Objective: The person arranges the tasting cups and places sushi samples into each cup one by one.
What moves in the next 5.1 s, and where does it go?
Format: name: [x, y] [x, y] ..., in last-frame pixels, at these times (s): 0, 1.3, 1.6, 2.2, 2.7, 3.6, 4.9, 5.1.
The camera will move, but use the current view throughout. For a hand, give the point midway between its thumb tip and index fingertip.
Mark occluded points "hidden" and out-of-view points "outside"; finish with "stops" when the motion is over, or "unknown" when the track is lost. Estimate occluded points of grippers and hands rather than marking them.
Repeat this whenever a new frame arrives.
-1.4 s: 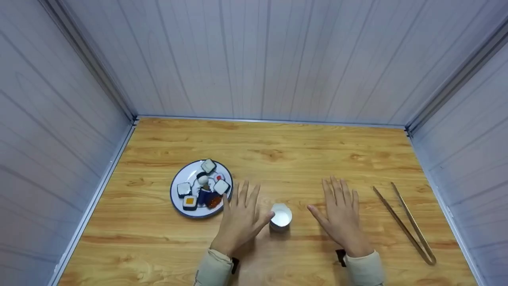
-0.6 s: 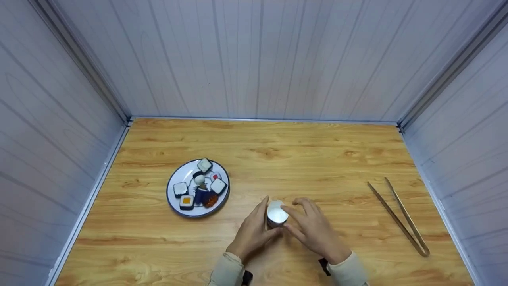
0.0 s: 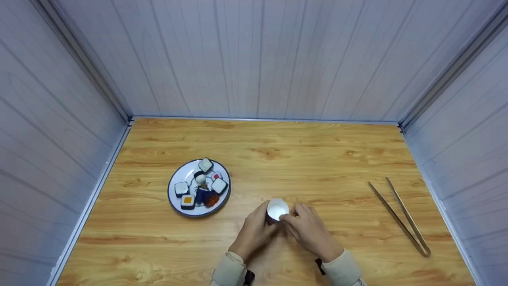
green paper cup with tabbed rim: [278, 211] [268, 159] [260, 156] stops
orange patterned paper cup: hidden [277, 211] [277, 211] [277, 211] [277, 211] [277, 210] [284, 187] [286, 169]
right hand: [279, 219] [269, 167] [260, 163] [257, 161] [277, 179] [279, 215] [285, 197] [286, 178]

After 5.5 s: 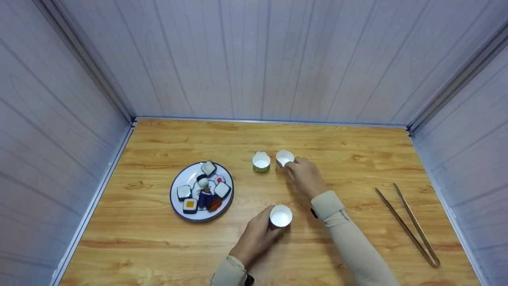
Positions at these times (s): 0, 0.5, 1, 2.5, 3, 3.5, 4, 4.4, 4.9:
pink patterned paper cup: [280, 217] [280, 217] [280, 217] [281, 216] [281, 215] [301, 179] [302, 165] stops
right hand: [283, 167] [279, 167] [280, 166] [281, 226] [283, 226] [300, 191] [299, 172] [295, 169] [301, 170]

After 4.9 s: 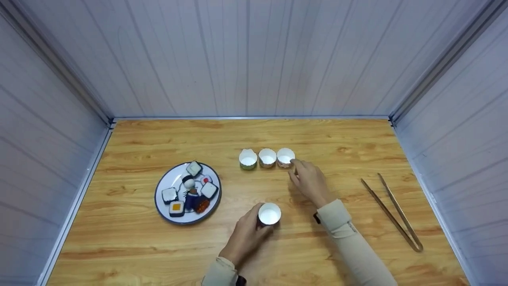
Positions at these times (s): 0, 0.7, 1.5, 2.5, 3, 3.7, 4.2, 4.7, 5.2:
white scalloped paper cup: [269, 214] [269, 214] [268, 214] [309, 161] [305, 157] stops
right hand: [288, 166] [268, 221] [272, 224] [307, 170] [304, 163] [304, 165] [288, 202] [270, 225] [271, 223]

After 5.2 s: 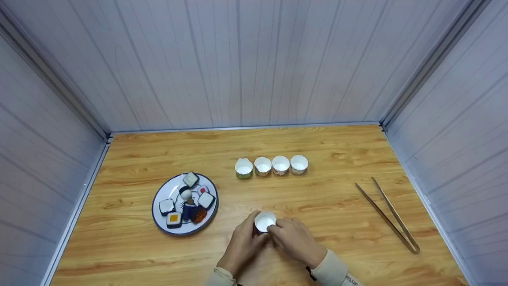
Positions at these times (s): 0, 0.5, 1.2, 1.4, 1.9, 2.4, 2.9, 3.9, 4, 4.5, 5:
green scalloped paper cup: [265, 222] [265, 221] [267, 216] [268, 199] [254, 182] [249, 185] stops
right hand: [268, 231] [269, 231] [268, 225] [269, 209] [256, 191] [251, 192] [248, 192] [267, 203] [270, 208] [270, 227] [271, 231]

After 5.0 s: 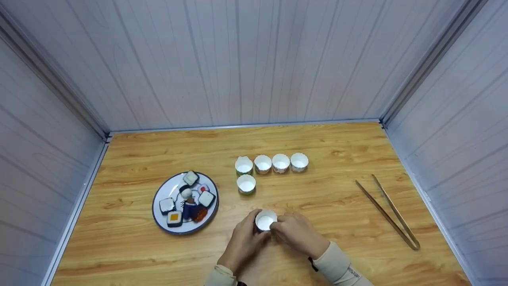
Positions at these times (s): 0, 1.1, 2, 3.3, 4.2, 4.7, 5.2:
pink patterned paper cup: [266, 221] [273, 195] [266, 181] stops
green paper cup with tabbed rim: hidden [266, 221] [266, 221] [266, 221] [266, 220] [269, 217] [289, 180]
right hand: [272, 229] [275, 205] [269, 187] [271, 230] [271, 230] [273, 225] [289, 189]

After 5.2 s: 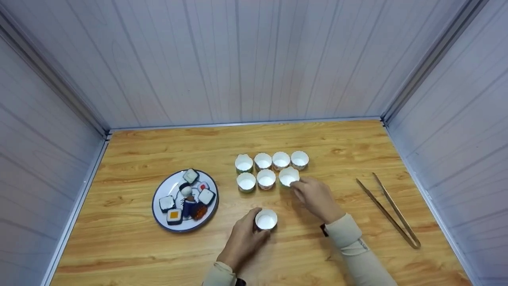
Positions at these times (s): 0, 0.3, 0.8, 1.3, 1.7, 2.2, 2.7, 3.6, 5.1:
pale patterned paper cup: [266, 220] [266, 220] [266, 220] [266, 220] [266, 220] [266, 220] [279, 208] [305, 178] [304, 178]
right hand: [289, 187] [287, 184] [285, 186] [284, 193] [273, 219] [271, 228] [280, 217] [305, 186] [306, 200]

